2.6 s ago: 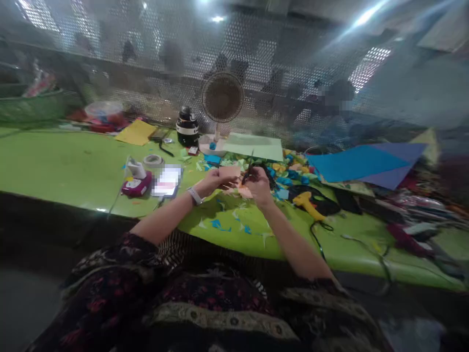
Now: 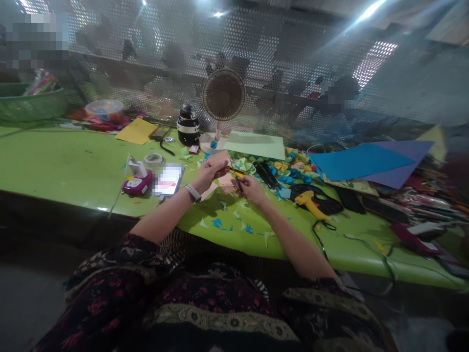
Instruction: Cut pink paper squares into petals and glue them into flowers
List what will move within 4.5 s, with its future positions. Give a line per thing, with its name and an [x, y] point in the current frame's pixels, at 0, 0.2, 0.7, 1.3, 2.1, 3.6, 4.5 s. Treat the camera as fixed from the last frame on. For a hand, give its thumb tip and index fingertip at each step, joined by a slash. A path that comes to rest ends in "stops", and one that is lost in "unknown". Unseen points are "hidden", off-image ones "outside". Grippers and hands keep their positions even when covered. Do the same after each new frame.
left hand: [229, 161]/[226, 163] [228, 160]/[226, 163] [226, 160]/[223, 161] [226, 160]/[223, 162] [226, 159]/[223, 162] [225, 160]/[221, 163] [221, 157]/[217, 161]
right hand: [229, 181]/[238, 185] [228, 182]/[237, 185] [226, 183]/[237, 188] [227, 184]/[237, 188] [226, 183]/[237, 188] [227, 181]/[236, 188] [237, 177]/[241, 184]

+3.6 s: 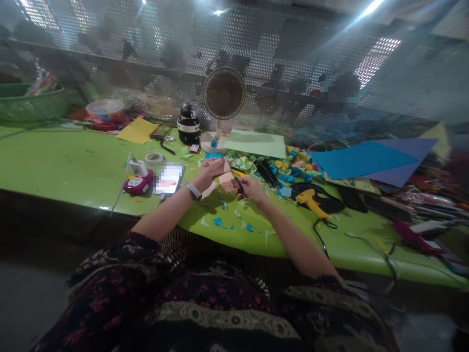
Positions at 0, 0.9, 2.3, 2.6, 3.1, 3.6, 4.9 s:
pink paper square: [221, 166] [220, 163] [228, 171] [230, 173] [215, 167] hidden hidden
left hand: [225, 158]/[222, 162] [221, 156]/[217, 160] [229, 163]/[224, 165] [233, 167]/[227, 169] [220, 162]/[218, 162] [218, 161]/[215, 154] [237, 176]/[233, 171]
right hand: [228, 180]/[237, 187] [238, 175]/[241, 183] [241, 174]/[244, 178] [234, 178]/[237, 182] [238, 176]/[242, 180] stops

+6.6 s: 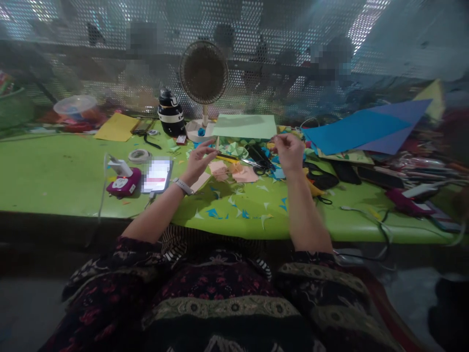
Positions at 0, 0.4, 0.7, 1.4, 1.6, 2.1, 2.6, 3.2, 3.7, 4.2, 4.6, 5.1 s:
thin pink paper strip: [216, 143] [214, 140] [213, 139] [216, 142] [219, 145] [224, 148] [224, 149] [227, 156] [225, 158] [223, 160] [222, 162] [224, 169]
slim dark blue quilling tool: hidden hidden hidden [285, 150] [265, 143] [239, 162] [238, 162] [238, 163] [238, 167] [232, 174] [235, 170] [230, 171]
left hand: [217, 152]/[217, 154] [213, 148]/[213, 151] [211, 148]/[211, 150] [215, 152]/[216, 153] [219, 154]/[219, 156] [222, 157]/[222, 158] [220, 158]/[221, 159] [225, 160]/[225, 160] [211, 161]/[216, 154] [205, 151]/[204, 145] [221, 154]/[218, 167] [224, 165]/[220, 170]
right hand: [275, 134]/[274, 140] [296, 129]/[292, 134] [283, 153]/[281, 153] [280, 150]/[280, 150] [263, 148]/[262, 144] [237, 165]/[231, 160] [237, 165]/[230, 160] [239, 165]/[230, 161] [234, 169]/[232, 170] [229, 177]/[229, 176] [233, 169]/[231, 167] [230, 172]/[226, 174]

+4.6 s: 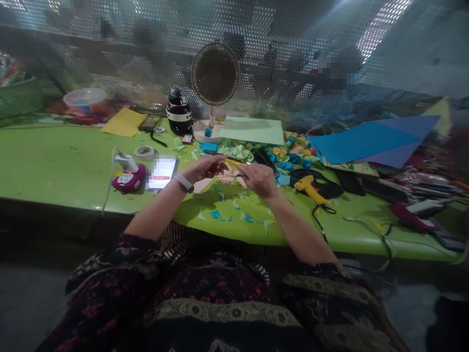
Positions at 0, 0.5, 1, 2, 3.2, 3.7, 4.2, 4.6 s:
slim dark blue quilling tool: [241, 173] [236, 173] [249, 167] [243, 166] [239, 170] [237, 170] [242, 169] [243, 169]
left hand: [228, 156]/[224, 169] [230, 167]/[226, 172] [235, 165]/[232, 169] [231, 159]/[231, 162] stops
right hand: [239, 172]/[236, 170] [236, 175]/[231, 176] [238, 163]/[238, 170] [243, 158]/[243, 172] [238, 161]/[240, 176] [236, 163]/[236, 177] stops

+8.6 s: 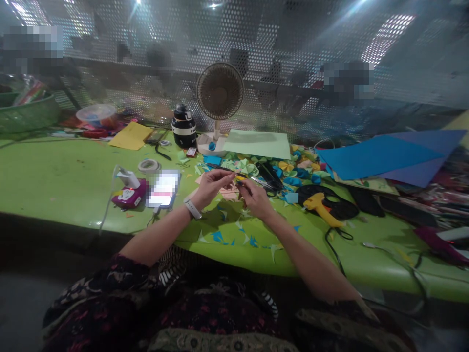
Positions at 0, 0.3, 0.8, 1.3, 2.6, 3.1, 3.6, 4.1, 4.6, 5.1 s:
left hand: [235, 176]/[233, 178] [235, 177]/[234, 177] [234, 176]/[233, 177] [236, 178]/[232, 179] [230, 170]/[227, 172] [230, 170]/[227, 172] [229, 169]/[226, 171] [226, 169]/[223, 174] [232, 179]/[228, 185] [235, 182]/[231, 185]
right hand: [237, 186]/[235, 188] [236, 187]/[235, 190] [237, 186]/[236, 191] [237, 187]/[235, 191] [232, 190]/[235, 192] [232, 191]/[235, 198] [231, 192]/[238, 198] [241, 184]/[241, 189] [237, 191]/[240, 189] [237, 192]/[236, 193]

